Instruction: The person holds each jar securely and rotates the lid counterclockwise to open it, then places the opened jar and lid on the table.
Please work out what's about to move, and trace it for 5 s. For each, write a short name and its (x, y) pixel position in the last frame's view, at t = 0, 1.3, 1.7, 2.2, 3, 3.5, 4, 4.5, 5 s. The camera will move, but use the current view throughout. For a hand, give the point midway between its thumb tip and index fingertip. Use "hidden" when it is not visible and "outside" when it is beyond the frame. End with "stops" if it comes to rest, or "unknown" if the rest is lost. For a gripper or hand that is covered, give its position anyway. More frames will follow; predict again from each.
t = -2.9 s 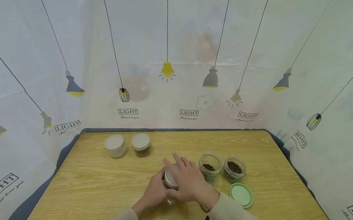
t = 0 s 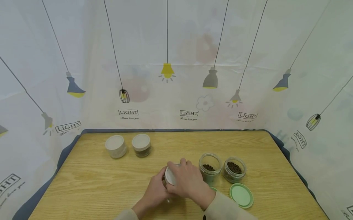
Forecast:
clear jar of coffee beans: (169, 183) (170, 182) (170, 183) (170, 184) (169, 182) (169, 180) (170, 177) (166, 173) (164, 172)
white screw lid: (172, 175) (172, 175) (172, 176) (173, 176) (173, 172) (178, 173) (187, 177) (185, 182) (188, 196)
left hand: (177, 174) (178, 174) (178, 174) (178, 174) (178, 174) (177, 172) (175, 173) (171, 169) (169, 167)
right hand: (169, 171) (169, 171) (169, 175) (168, 175) (169, 169) (173, 169) (181, 174) (179, 177) (181, 189)

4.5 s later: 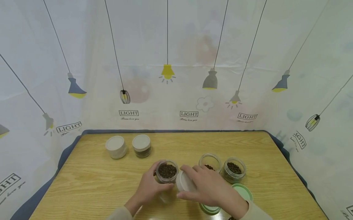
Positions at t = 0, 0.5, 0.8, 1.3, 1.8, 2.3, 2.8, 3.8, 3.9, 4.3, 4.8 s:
clear jar of coffee beans: (167, 173) (164, 172) (164, 171) (165, 171) (167, 171) (168, 170) (176, 173) (185, 179) (185, 179) (186, 179) (181, 180)
white screw lid: (185, 182) (188, 196) (187, 202) (183, 206) stops
left hand: (171, 169) (169, 167) (169, 167) (170, 167) (171, 167) (172, 166) (178, 169) (186, 176) (187, 176) (186, 175) (177, 173)
right hand: (179, 177) (181, 189) (182, 196) (178, 200) (179, 201) (181, 199) (191, 194) (195, 193) (195, 193) (195, 194) (192, 191)

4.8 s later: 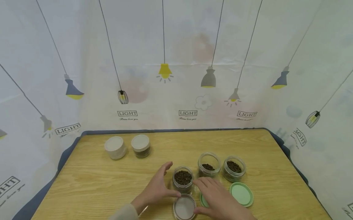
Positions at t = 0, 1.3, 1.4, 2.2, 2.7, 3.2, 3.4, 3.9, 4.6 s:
clear jar of coffee beans: (141, 150) (141, 150) (141, 150) (141, 150) (141, 150) (142, 150) (144, 151) (151, 159) (153, 170)
white screw lid: (140, 142) (140, 142) (140, 142) (140, 142) (140, 143) (141, 143) (143, 143) (152, 151) (154, 162)
left hand: (177, 173) (140, 153) (140, 151) (144, 145) (144, 145) (144, 145) (147, 145) (156, 152) (159, 163)
right hand: (192, 191) (169, 175) (169, 175) (167, 173) (166, 172) (167, 171) (166, 170) (164, 164) (155, 159)

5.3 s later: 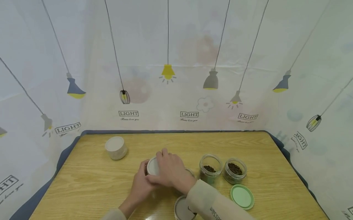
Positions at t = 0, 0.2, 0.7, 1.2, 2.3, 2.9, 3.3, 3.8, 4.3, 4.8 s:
right hand: (155, 163) (155, 165) (154, 167) (152, 171) (155, 166) (155, 169) (152, 161) (153, 165) (153, 168) (147, 167)

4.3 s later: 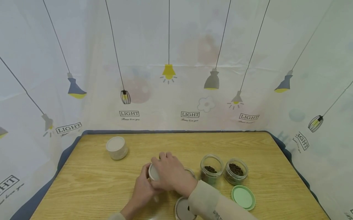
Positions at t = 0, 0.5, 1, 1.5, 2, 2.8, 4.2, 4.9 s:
white screw lid: (157, 172) (154, 173) (155, 171) (155, 173) (156, 172) (156, 172) (157, 170) (166, 169)
right hand: (154, 168) (148, 167) (153, 167) (154, 172) (150, 165) (154, 169) (156, 166) (163, 164)

